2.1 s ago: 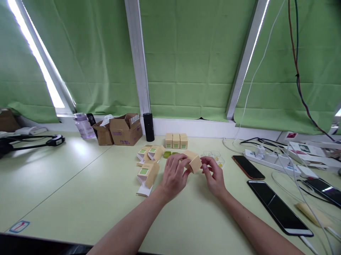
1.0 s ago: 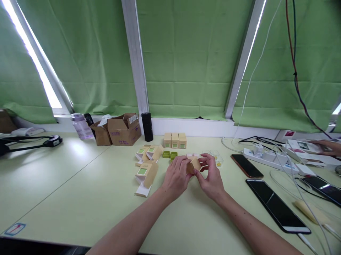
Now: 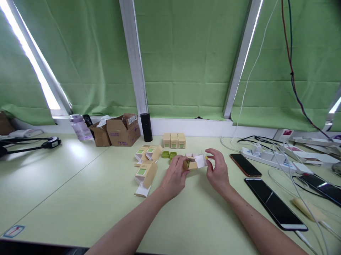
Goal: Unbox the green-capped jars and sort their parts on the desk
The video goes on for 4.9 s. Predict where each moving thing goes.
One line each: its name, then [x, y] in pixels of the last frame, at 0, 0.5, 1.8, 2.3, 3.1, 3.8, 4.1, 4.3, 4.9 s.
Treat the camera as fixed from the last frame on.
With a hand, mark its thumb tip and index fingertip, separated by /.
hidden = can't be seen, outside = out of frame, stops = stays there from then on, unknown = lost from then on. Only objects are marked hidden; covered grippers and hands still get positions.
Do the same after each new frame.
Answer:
small tan carton with green label: [191, 164] [189, 164] [187, 164] [189, 165] [182, 155] [180, 157] [179, 156] [179, 156] [183, 161]
green jar cap: [186, 164] [188, 164] [190, 163] [193, 167] [205, 160] [196, 168] [195, 170] stops
clear jar body: hidden hidden hidden hidden [200, 162] [196, 173] [195, 175] stops
left hand: [185, 170]/[190, 160] [186, 171]/[188, 155] [185, 170]/[188, 155] [187, 171]/[193, 158] [179, 163]/[178, 148] [177, 155]/[173, 148] [173, 153]/[174, 152] [174, 154]/[176, 152] [179, 156]/[180, 154]
right hand: [209, 160]/[205, 152] [205, 167]/[196, 159] [197, 167]/[193, 162] [196, 164]/[197, 168] [208, 154]/[208, 157] [198, 163]/[197, 167] [197, 165]/[196, 168] [196, 167]/[195, 166] [193, 165]/[191, 161]

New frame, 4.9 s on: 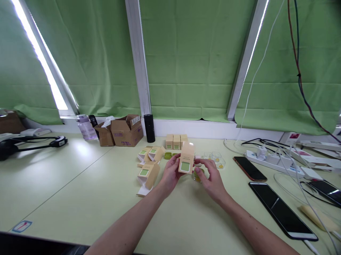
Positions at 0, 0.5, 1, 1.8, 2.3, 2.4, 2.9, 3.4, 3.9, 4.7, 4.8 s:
small tan carton with green label: [186, 162] [191, 165] [196, 160] [194, 161] [196, 159] [196, 159] [197, 160] [197, 162] [197, 167] [196, 165] [195, 164]
left hand: [182, 158]/[183, 155] [184, 159]/[186, 156] [193, 168]/[192, 156] [193, 168]/[190, 157] [192, 172]/[190, 158] [193, 170]/[190, 158] [189, 165]/[191, 158] [196, 171]/[191, 159] [192, 171]/[193, 165] [193, 165]/[190, 165] [192, 164]/[188, 164]
right hand: [195, 167]/[194, 163] [197, 165]/[197, 165] [202, 161]/[199, 161] [198, 162]/[198, 162] [201, 160]/[200, 161] [201, 160]/[200, 161] [203, 158]/[201, 163] [202, 159]/[200, 162] [200, 161]/[200, 160] [203, 161]/[201, 159] [204, 160]/[202, 160]

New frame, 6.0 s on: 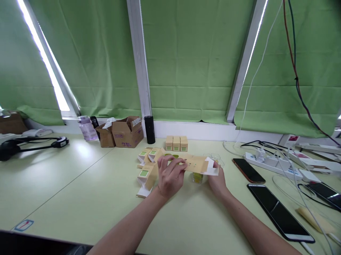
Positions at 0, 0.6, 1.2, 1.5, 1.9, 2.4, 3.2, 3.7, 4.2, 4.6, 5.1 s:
small tan carton with green label: [194, 164] [160, 151] [129, 173] [133, 176] [135, 174] stops
green jar cap: [198, 175] [198, 175] [198, 175] [198, 175] [198, 175] [197, 174] [195, 172] [193, 166] [196, 166] [194, 167] [190, 170]
clear jar body: [198, 180] [198, 180] [198, 180] [198, 180] [198, 180] [197, 179] [195, 178] [197, 170] [196, 171] [199, 171] [195, 173]
left hand: [183, 165]/[187, 168] [156, 152]/[150, 156] [125, 172]/[116, 174] [131, 176]/[122, 179] [135, 176]/[126, 180] [148, 166]/[148, 167] [183, 174]/[189, 168] [181, 172]/[185, 164] [183, 169]/[186, 165] [185, 168]/[186, 165] [188, 168]/[187, 166]
right hand: [202, 166]/[203, 163] [203, 165]/[203, 163] [201, 166]/[202, 164] [201, 166]/[201, 164] [200, 166]/[201, 165] [201, 167]/[201, 164] [197, 181]/[197, 168] [200, 173]/[198, 161] [202, 172]/[198, 160] [199, 173]/[201, 159] [192, 178]/[198, 160]

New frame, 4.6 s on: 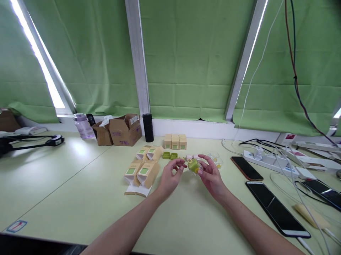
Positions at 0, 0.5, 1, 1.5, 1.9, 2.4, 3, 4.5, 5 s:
green jar cap: [193, 165] [189, 169] [188, 169] [188, 169] [187, 170] [183, 164] [173, 158] [174, 160] [180, 165]
clear jar body: [198, 169] [194, 172] [193, 173] [193, 172] [192, 172] [193, 168] [197, 161] [211, 162] [211, 163]
white cylindrical insert: hidden hidden hidden hidden hidden hidden [178, 159] [180, 161] [184, 165]
left hand: [184, 166]/[185, 163] [187, 166]/[186, 164] [185, 164]/[183, 166] [183, 166]/[184, 167] [183, 166]/[183, 167] [179, 160]/[178, 162] [173, 156]/[170, 160] [174, 158]/[172, 160] [179, 165]/[176, 165]
right hand: [198, 171]/[200, 157] [190, 176]/[197, 158] [189, 176]/[194, 159] [188, 176]/[192, 160] [188, 177]/[192, 161] [190, 175]/[194, 160] [200, 167]/[198, 168] [213, 163]/[211, 158] [196, 171]/[190, 161]

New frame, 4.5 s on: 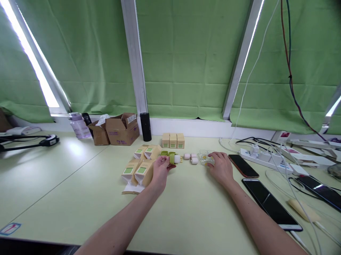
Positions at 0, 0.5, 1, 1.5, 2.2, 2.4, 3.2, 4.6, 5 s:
green jar cap: [172, 159] [177, 164] [181, 169] [192, 162] [189, 164] [186, 166] stops
white cylindrical insert: [177, 159] [181, 163] [186, 169] [196, 162] [194, 164] [191, 166] [186, 163] [189, 168] [189, 167]
left hand: [172, 157]/[169, 159] [177, 164]/[174, 164] [181, 166]/[178, 167] [178, 159]/[176, 167] [180, 159]/[178, 161] [183, 163]/[182, 159] [184, 163]/[184, 159] [185, 167]/[187, 163] [187, 173]/[188, 160]
right hand: [210, 162]/[208, 157] [193, 169]/[188, 160] [192, 172]/[184, 165] [196, 164]/[193, 159] [192, 165]/[191, 161] [190, 168]/[188, 162] [193, 170]/[193, 157] [191, 171]/[185, 161] [191, 170]/[188, 162]

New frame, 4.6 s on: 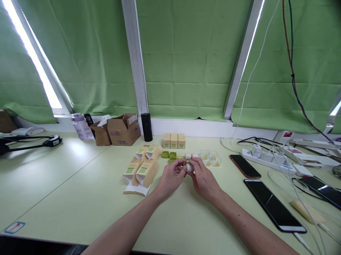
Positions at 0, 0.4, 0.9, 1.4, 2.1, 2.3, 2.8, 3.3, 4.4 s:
green jar cap: [186, 167] [185, 167] [187, 166] [179, 157] [178, 157] stops
white cylindrical insert: [190, 168] [190, 167] [194, 163] [200, 158] [200, 160] [200, 160] [192, 157] [188, 159] [188, 160]
left hand: [186, 167]/[188, 163] [188, 173]/[189, 160] [191, 170]/[187, 160] [180, 160]/[176, 153] [179, 159]/[175, 152] stops
right hand: [192, 171]/[186, 161] [192, 171]/[189, 162] [195, 164]/[193, 159] [205, 156]/[198, 157] [199, 162]/[200, 153] [196, 164]/[201, 153] [195, 161]/[189, 155] [192, 163]/[186, 158] [193, 164]/[188, 157]

